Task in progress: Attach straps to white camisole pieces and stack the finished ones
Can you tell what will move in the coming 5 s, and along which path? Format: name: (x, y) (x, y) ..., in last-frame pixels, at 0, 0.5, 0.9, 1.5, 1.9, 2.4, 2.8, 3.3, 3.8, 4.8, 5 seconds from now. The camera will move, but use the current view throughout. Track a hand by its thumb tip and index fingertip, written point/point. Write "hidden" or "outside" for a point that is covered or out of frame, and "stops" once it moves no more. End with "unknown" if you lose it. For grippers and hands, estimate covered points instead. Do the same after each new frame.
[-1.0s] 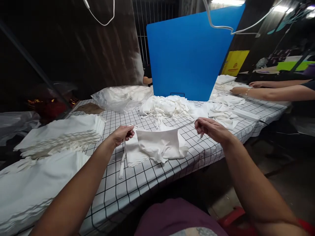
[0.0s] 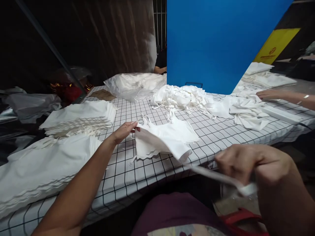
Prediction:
white camisole with thin straps: (162, 142) (160, 148) (160, 152) (152, 157) (157, 152) (163, 154) (162, 151) (155, 146) (149, 152) (160, 147) (162, 145)
left hand: (140, 123)/(140, 131) (154, 155)/(147, 160) (149, 151)/(145, 157) (154, 139)/(160, 130) unknown
right hand: (244, 168)/(240, 175) (173, 145)/(176, 145) (178, 154)/(179, 148) (176, 154)/(174, 148) (167, 152)/(165, 149) (167, 141)/(170, 141) (165, 149)/(164, 139) (198, 158)/(197, 157) (180, 152)/(178, 150) (197, 156)/(197, 159) unknown

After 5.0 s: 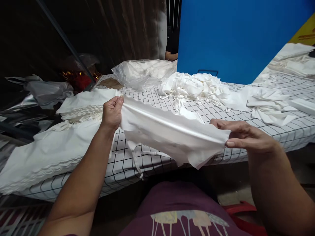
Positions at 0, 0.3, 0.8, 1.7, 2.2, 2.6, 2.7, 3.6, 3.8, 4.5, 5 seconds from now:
white camisole with thin straps: (170, 134) (168, 127) (166, 135) (140, 138) (134, 126) (157, 85) (156, 73) (173, 120) (173, 123) (173, 122) (168, 125)
left hand: (124, 95)/(124, 104) (124, 92)/(125, 98) (145, 112)/(141, 115) (111, 55)/(127, 70) (116, 64)/(130, 76) (96, 36)/(114, 61) (101, 33)/(118, 58) (143, 129)/(148, 127) (145, 138)/(150, 137) (152, 138)/(155, 135) (196, 120)/(194, 114)

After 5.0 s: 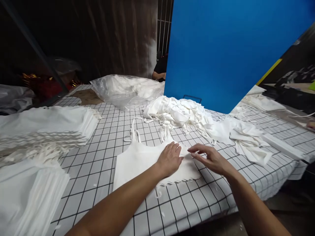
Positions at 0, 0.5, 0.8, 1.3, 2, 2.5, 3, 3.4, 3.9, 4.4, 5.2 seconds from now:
left hand: (184, 157)/(182, 147) (184, 157)/(182, 146) (184, 158)/(182, 146) (180, 156)/(182, 141) (183, 157)/(183, 142) (182, 156)/(184, 143) (182, 156)/(181, 142) (181, 155)/(182, 140) stops
right hand: (191, 154)/(187, 152) (166, 129)/(168, 129) (178, 105)/(177, 105) (190, 151)/(188, 152) (203, 169)/(201, 176) (226, 186)/(214, 181) (199, 163)/(198, 160) (207, 169)/(209, 170) (220, 169)/(221, 174) (193, 155)/(189, 159) (221, 176)/(216, 179)

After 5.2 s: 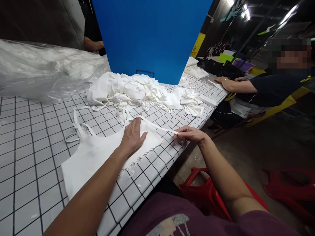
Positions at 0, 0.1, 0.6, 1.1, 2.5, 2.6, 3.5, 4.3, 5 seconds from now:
white camisole with thin straps: (111, 151) (110, 150) (113, 153) (115, 152) (124, 151) (124, 150) (121, 154) stops
left hand: (146, 132)/(141, 118) (145, 132)/(141, 118) (139, 126)/(139, 119) (139, 129)/(136, 117) (127, 132)/(126, 134) (130, 133)/(127, 134) (135, 131)/(131, 136) (134, 132)/(132, 136) (133, 133)/(132, 135)
right hand: (177, 135)/(175, 139) (173, 132)/(171, 135) (144, 105)/(142, 108) (123, 102)/(128, 105) (134, 123)/(134, 125) (136, 122)/(135, 123) (132, 129)/(133, 130) stops

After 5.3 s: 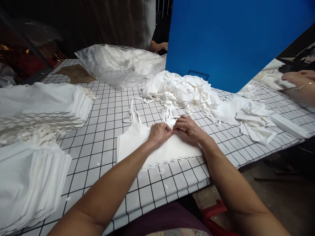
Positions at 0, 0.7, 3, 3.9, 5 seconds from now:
white camisole with thin straps: (157, 146) (157, 146) (153, 148) (151, 147) (150, 149)
left hand: (174, 133)/(171, 135) (174, 134)/(171, 134) (148, 137)/(147, 127) (139, 129)/(141, 129) (131, 124)/(133, 122)
right hand: (174, 130)/(174, 132) (176, 117)/(178, 119) (127, 84)/(130, 86) (136, 127)/(149, 126) (162, 143)/(161, 146)

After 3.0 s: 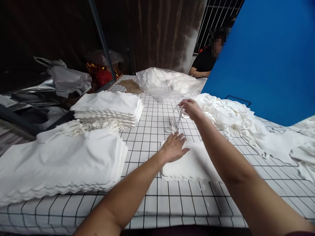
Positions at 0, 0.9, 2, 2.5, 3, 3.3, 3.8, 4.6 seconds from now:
left hand: (190, 149)/(186, 139) (183, 139)/(184, 140) (174, 133)/(175, 132) (180, 137)/(182, 136) (183, 145)/(181, 142) (183, 147)/(181, 145) (185, 146)/(182, 148) (185, 146)/(182, 148)
right hand: (180, 101)/(181, 102) (180, 137)/(190, 139) (228, 157)/(220, 160) (197, 122)/(195, 120) (188, 135)/(190, 134) (187, 139)/(189, 140) (186, 141)/(190, 142) (186, 143)/(188, 143)

